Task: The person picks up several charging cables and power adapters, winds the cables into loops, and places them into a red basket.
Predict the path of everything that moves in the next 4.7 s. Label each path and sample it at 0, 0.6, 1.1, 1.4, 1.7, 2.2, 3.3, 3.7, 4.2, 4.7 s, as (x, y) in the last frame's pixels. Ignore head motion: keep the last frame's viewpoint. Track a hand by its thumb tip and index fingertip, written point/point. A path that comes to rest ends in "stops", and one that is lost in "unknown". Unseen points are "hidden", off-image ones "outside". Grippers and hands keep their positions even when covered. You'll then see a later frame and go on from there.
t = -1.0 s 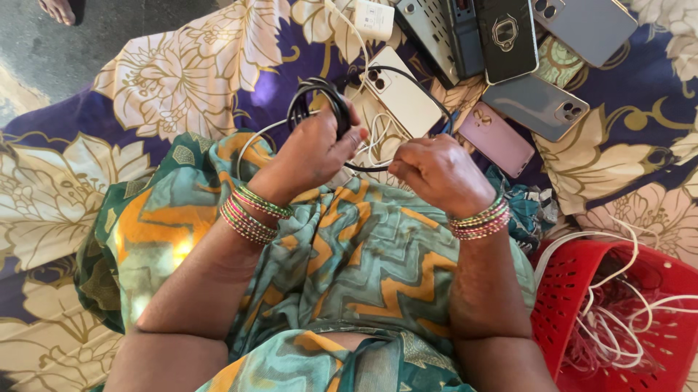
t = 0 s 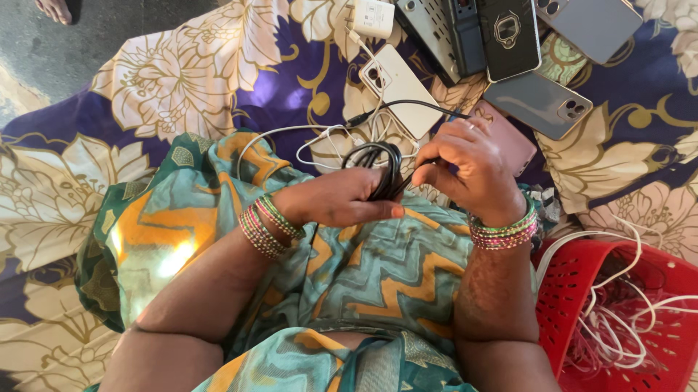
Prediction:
black cable: (378, 166) (390, 212) (358, 261) (324, 189) (279, 129) (312, 103) (365, 124) (371, 128) (413, 127) (663, 262)
white charging cable: (330, 147) (330, 147) (322, 158) (276, 132) (378, 128) (362, 149) (280, 95) stops
left hand: (400, 212)/(386, 203) (366, 283)/(357, 283) outside/(302, 389) (364, 318)/(359, 308) (365, 166)/(368, 159) (355, 132)/(358, 117) (364, 131)/(357, 162) (373, 132)/(373, 129) (372, 116)/(354, 104) (353, 113)/(333, 104)
right hand: (408, 179)/(425, 167) (455, 133)/(442, 128) (346, 163)/(335, 157) (348, 171)/(336, 161) (351, 164)/(347, 156) (378, 154)/(376, 138) (413, 126)/(366, 125) (383, 127)/(380, 115) (435, 112)/(443, 97) (681, 276)/(697, 271)

